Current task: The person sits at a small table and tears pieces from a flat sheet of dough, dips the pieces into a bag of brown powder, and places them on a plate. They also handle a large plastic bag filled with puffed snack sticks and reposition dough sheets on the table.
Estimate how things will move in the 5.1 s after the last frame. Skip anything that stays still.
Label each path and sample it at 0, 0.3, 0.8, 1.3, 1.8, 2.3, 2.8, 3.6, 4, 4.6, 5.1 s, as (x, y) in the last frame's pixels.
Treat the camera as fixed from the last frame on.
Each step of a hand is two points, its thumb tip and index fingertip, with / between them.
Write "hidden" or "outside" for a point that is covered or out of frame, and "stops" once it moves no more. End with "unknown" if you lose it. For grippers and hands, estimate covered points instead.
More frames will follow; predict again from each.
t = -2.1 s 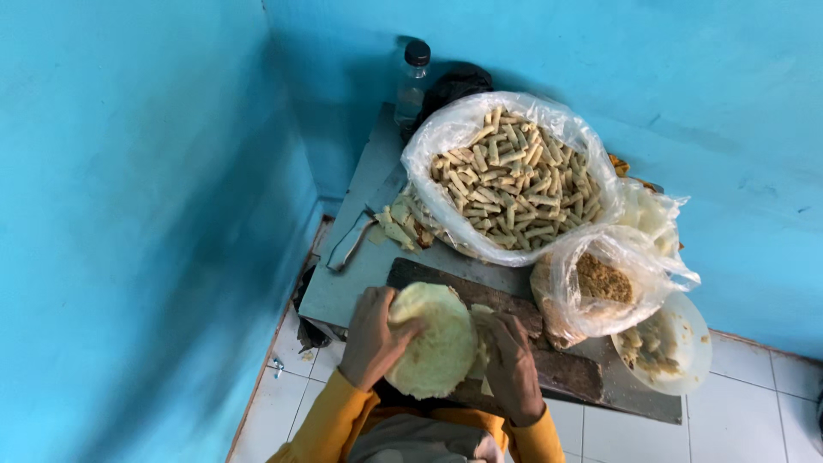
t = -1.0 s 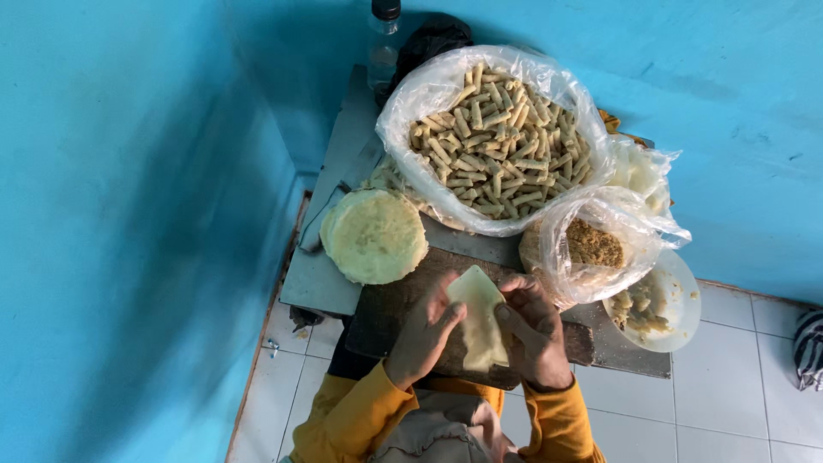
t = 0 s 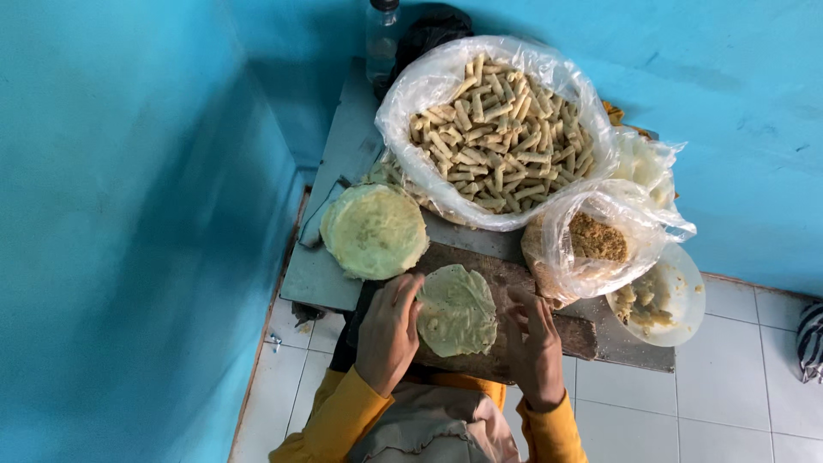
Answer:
stack of round dough sheets: (374, 231) (374, 231) (374, 231) (373, 214) (449, 247) (458, 286) (443, 291) (337, 278) (337, 272) (361, 275) (395, 275)
wrinkled thin dough sheet: (457, 310) (455, 310) (445, 323) (445, 323) (445, 323) (445, 323) (445, 323) (445, 323) hidden hidden hidden
thin round dough sheet: hidden hidden hidden hidden hidden hidden hidden (547, 327) (454, 310) (455, 309) (476, 308)
left hand: (422, 308)/(420, 286) (439, 355)/(434, 336) (386, 298)/(380, 284) (334, 258)/(322, 235) (373, 250)/(397, 230) (433, 283)/(452, 270) (424, 293)/(436, 281) (292, 282)/(308, 257) (287, 276)/(300, 251) (315, 273)/(333, 256) (343, 268)/(377, 252)
right hand: (507, 316)/(507, 297) (486, 341)/(482, 333) (442, 286)/(439, 270) (381, 240)/(376, 213) (500, 247)/(484, 257) (477, 272)/(486, 252) (486, 294)/(481, 284) (556, 293)/(543, 277) (489, 288)/(481, 278) (483, 300)/(489, 275) (484, 289)/(493, 266)

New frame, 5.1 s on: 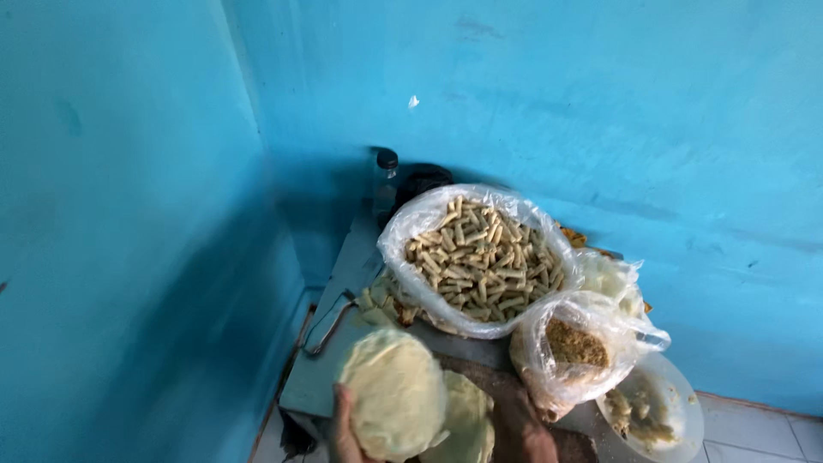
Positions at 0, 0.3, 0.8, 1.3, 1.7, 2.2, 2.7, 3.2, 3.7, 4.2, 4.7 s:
stack of round dough sheets: (392, 392) (436, 390) (442, 405) (437, 406) (445, 431) (410, 427) (331, 377) (359, 383) (386, 389) (406, 397) (431, 402)
thin round dough sheet: hidden hidden hidden hidden (461, 450) (541, 423) (439, 421) (447, 430) (480, 454) stops
left hand: (342, 384)/(376, 369) (386, 394)/(422, 379) (431, 425)/(434, 399) (437, 422)/(436, 404) (436, 415)/(443, 417) (355, 414)/(374, 395) (274, 385)/(300, 356) (305, 385)/(330, 362) (338, 382)/(360, 366) (360, 384)/(382, 379) (392, 406)/(415, 393)
right hand: (481, 408)/(488, 383) (436, 442)/(440, 418) (455, 445)/(455, 436) (461, 434)/(459, 411) (485, 422)/(481, 402) (577, 392)/(564, 389) (482, 395)/(474, 395) (478, 417)/(482, 399) (488, 422)/(494, 395) (481, 422)/(483, 398) (432, 440)/(430, 421)

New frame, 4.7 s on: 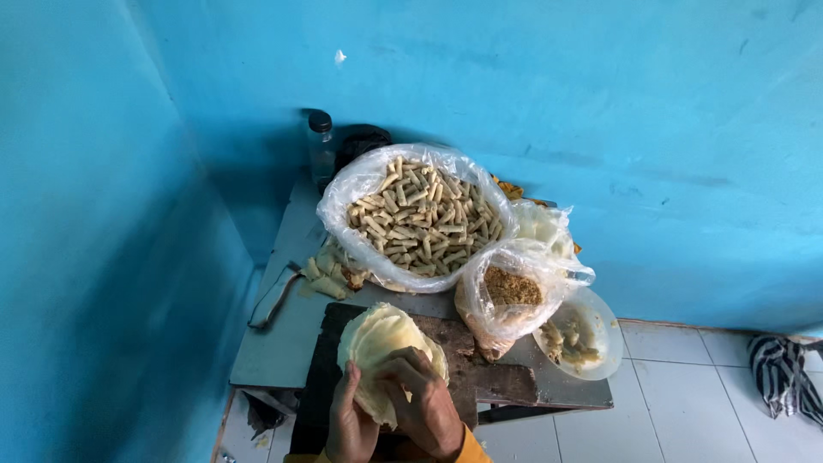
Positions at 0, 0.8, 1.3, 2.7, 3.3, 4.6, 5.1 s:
stack of round dough sheets: (385, 354) (391, 356) (390, 366) (284, 344) (299, 348) (377, 358) (379, 365)
thin round dough sheet: hidden hidden hidden (467, 375) (402, 374) (421, 351) (421, 351)
left hand: (348, 364)/(370, 349) (362, 371)/(392, 351) (371, 379)/(388, 360) (259, 347)/(276, 322) (265, 366)/(272, 342) (359, 382)/(374, 356) (381, 386)/(382, 365)
right hand: (385, 386)/(382, 370) (401, 376)/(399, 366) (409, 373)/(413, 371) (469, 339)/(466, 338) (429, 351)/(425, 341) (384, 415)/(380, 404) (409, 377)/(405, 374)

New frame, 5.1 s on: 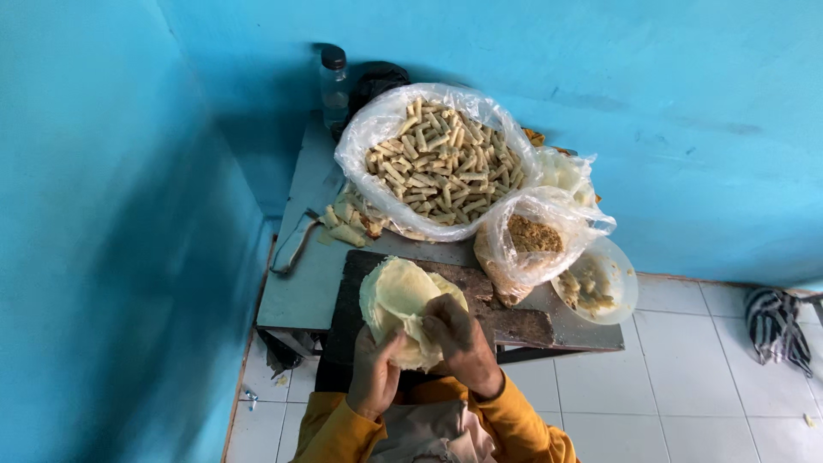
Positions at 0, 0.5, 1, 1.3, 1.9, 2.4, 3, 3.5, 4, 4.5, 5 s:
stack of round dough sheets: (399, 309) (401, 308) (403, 306) (410, 323) (388, 334) (287, 300) (296, 302) (300, 303) (305, 301) (359, 289) (368, 293)
thin round dough sheet: (414, 332) (418, 332) (422, 332) (440, 329) (473, 303) (443, 301) (405, 321) (399, 323) (403, 305) stops
left hand: (400, 329)/(400, 309) (409, 330)/(409, 310) (415, 322)/(407, 302) (396, 338)/(399, 320) (352, 343)/(343, 308) (234, 318)/(252, 285) (248, 313)/(262, 283) (253, 315)/(268, 287) (259, 311)/(278, 286) (324, 314)/(352, 290) (352, 316)/(376, 299)
right hand: (429, 320)/(425, 317) (430, 314)/(428, 308) (429, 305)/(428, 294) (456, 275)/(449, 287) (503, 270)/(497, 268) (474, 276)/(465, 270) (438, 292)/(437, 271) (404, 288)/(405, 282) (411, 284)/(405, 262) (378, 335)/(369, 323) (384, 344)/(381, 333)

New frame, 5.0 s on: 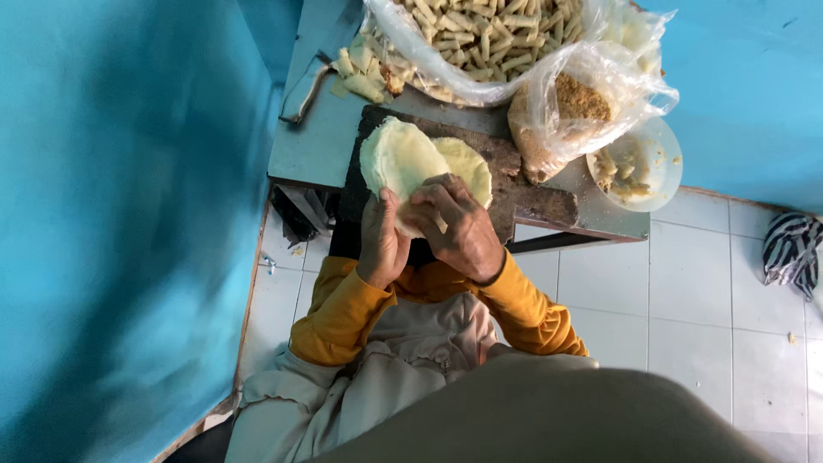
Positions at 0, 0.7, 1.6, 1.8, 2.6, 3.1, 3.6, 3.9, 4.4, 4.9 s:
stack of round dough sheets: (403, 171) (414, 165) (421, 179) (423, 181) (327, 132) (343, 137) (356, 142) (386, 148) (347, 136) (348, 139)
thin round dough sheet: hidden hidden (451, 181) (446, 184) (439, 162) (442, 173) (447, 177) stops
left hand: (384, 194)/(407, 180) (393, 185)/(414, 170) (406, 196)/(410, 189) (405, 196)/(410, 184) (283, 145)/(295, 120) (299, 147)/(310, 124) (313, 149)/(328, 129) (339, 161)/(361, 138) (292, 163)/(313, 128) (288, 169)/(312, 134)
right hand: (417, 221)/(415, 209) (428, 192)/(429, 184) (470, 154)/(470, 149) (459, 164)/(458, 165) (475, 134)/(472, 128) (481, 155)/(479, 143) (472, 184)/(477, 158) (458, 171)/(459, 155) (429, 191)/(430, 182) (416, 200)/(418, 196)

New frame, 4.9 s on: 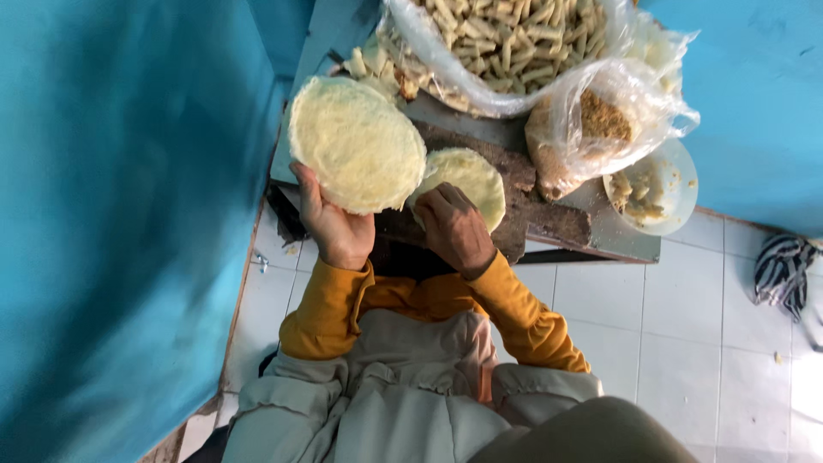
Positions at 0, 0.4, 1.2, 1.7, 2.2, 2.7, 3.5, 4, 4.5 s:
stack of round dough sheets: (356, 144) (372, 156) (402, 171) (407, 177) (384, 177) (333, 144) (334, 183) (344, 173) (354, 174)
thin round dough sheet: (460, 189) (457, 197) (466, 240) (466, 240) (466, 240) (466, 240) (466, 240) hidden hidden
thin round dough sheet: hidden hidden (434, 214) (441, 190) (478, 165) (461, 174) (442, 212) stops
left hand: (293, 173)/(319, 136) (311, 179)/(338, 149) (409, 206)/(401, 182) (410, 202)/(408, 184) (345, 192)/(352, 182) (300, 165)/(299, 136) (302, 202)/(305, 175) (311, 192)/(319, 173) (320, 192)/(331, 174)
right hand: (422, 210)/(425, 206) (457, 198)/(454, 183) (446, 191)/(440, 194) (452, 180)/(449, 170) (527, 152)/(529, 144) (495, 170)/(486, 159) (464, 193)/(453, 174) (476, 191)/(470, 184) (477, 202)/(478, 193)

